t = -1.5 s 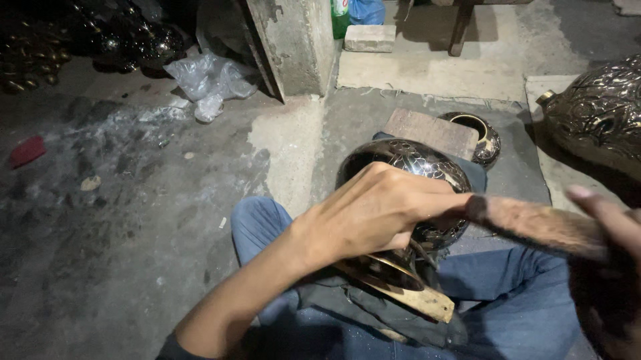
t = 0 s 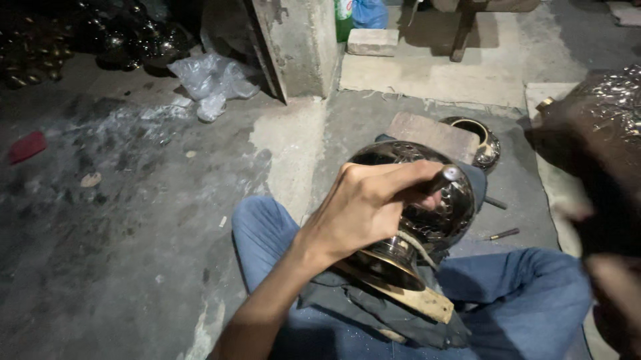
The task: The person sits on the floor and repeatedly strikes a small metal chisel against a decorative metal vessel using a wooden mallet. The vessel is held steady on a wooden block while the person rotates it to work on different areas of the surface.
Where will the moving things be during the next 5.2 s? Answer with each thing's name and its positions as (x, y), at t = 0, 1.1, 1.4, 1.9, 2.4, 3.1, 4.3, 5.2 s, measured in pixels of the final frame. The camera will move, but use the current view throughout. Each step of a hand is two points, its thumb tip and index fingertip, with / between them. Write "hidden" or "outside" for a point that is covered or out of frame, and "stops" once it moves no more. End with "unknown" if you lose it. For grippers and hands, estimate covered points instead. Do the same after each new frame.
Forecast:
flat wooden mallet: (596, 175) (461, 179) (410, 158) (478, 189) hidden hidden (628, 233) (498, 121)
small metal chisel: (441, 180) hidden hidden hidden (471, 221) (478, 246) (476, 182) (445, 164)
left hand: (432, 192)/(451, 167) (398, 213)/(418, 199) (400, 203)/(418, 194) (404, 211)/(430, 205) (409, 213)/(464, 210) (431, 212)/(481, 228) (443, 194)/(483, 171) (405, 187)/(441, 157)
right hand: (556, 256)/(577, 217) (530, 170)/(507, 110) (524, 171)/(486, 107) (533, 177)/(518, 115) (561, 239)/(586, 188) (545, 261)/(590, 230) (561, 255)/(580, 229) (533, 148)/(512, 121)

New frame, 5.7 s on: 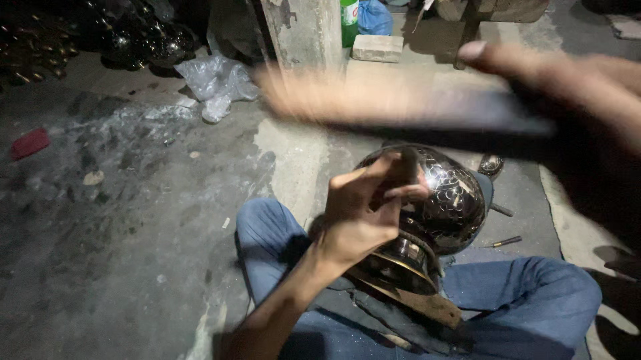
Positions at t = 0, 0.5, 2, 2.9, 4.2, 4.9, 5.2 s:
flat wooden mallet: (431, 112) (371, 112) (606, 225) (635, 223) (556, 124) outside (633, 223)
small metal chisel: (403, 168) (395, 176) (486, 210) (468, 196) (430, 183) (480, 202) (486, 218)
left hand: (406, 187)/(421, 174) (418, 196)/(411, 181) (419, 205)/(498, 192) (419, 201)/(472, 184) (413, 214)/(439, 178) (438, 212)/(473, 194) (428, 215)/(484, 206)
right hand: (488, 110)/(467, 47) (476, 111)/(446, 75) (575, 243)/(591, 202) (586, 206)/(608, 154) (552, 201)/(567, 140) (579, 212)/(582, 168) (554, 244)/(573, 190)

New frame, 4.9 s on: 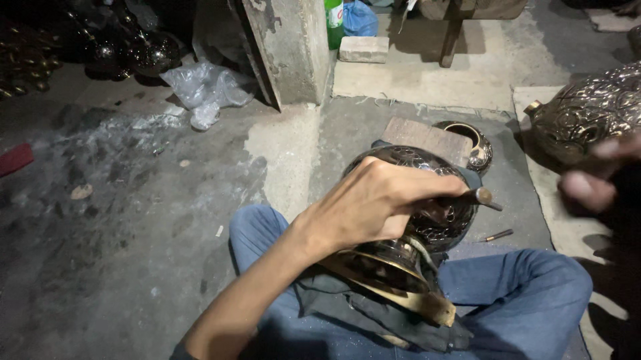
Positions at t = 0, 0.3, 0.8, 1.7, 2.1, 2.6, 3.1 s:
flat wooden mallet: (626, 185) (619, 211) (621, 218) (624, 229) (560, 201) (461, 169) (453, 179)
small metal chisel: (471, 198) (477, 213) (476, 229) (469, 215) (438, 207) hidden hidden
left hand: (430, 210)/(463, 190) (421, 213)/(474, 201) (409, 217)/(482, 210) (404, 208)/(468, 202) (394, 216)/(437, 192) (383, 225)/(404, 200) (405, 205)/(414, 182)
right hand: (567, 202)/(568, 159) (545, 235)/(560, 181) (568, 263)/(588, 216) (564, 233)/(580, 197) (583, 215)/(579, 161) (545, 180)/(527, 113) (553, 170)/(501, 122)

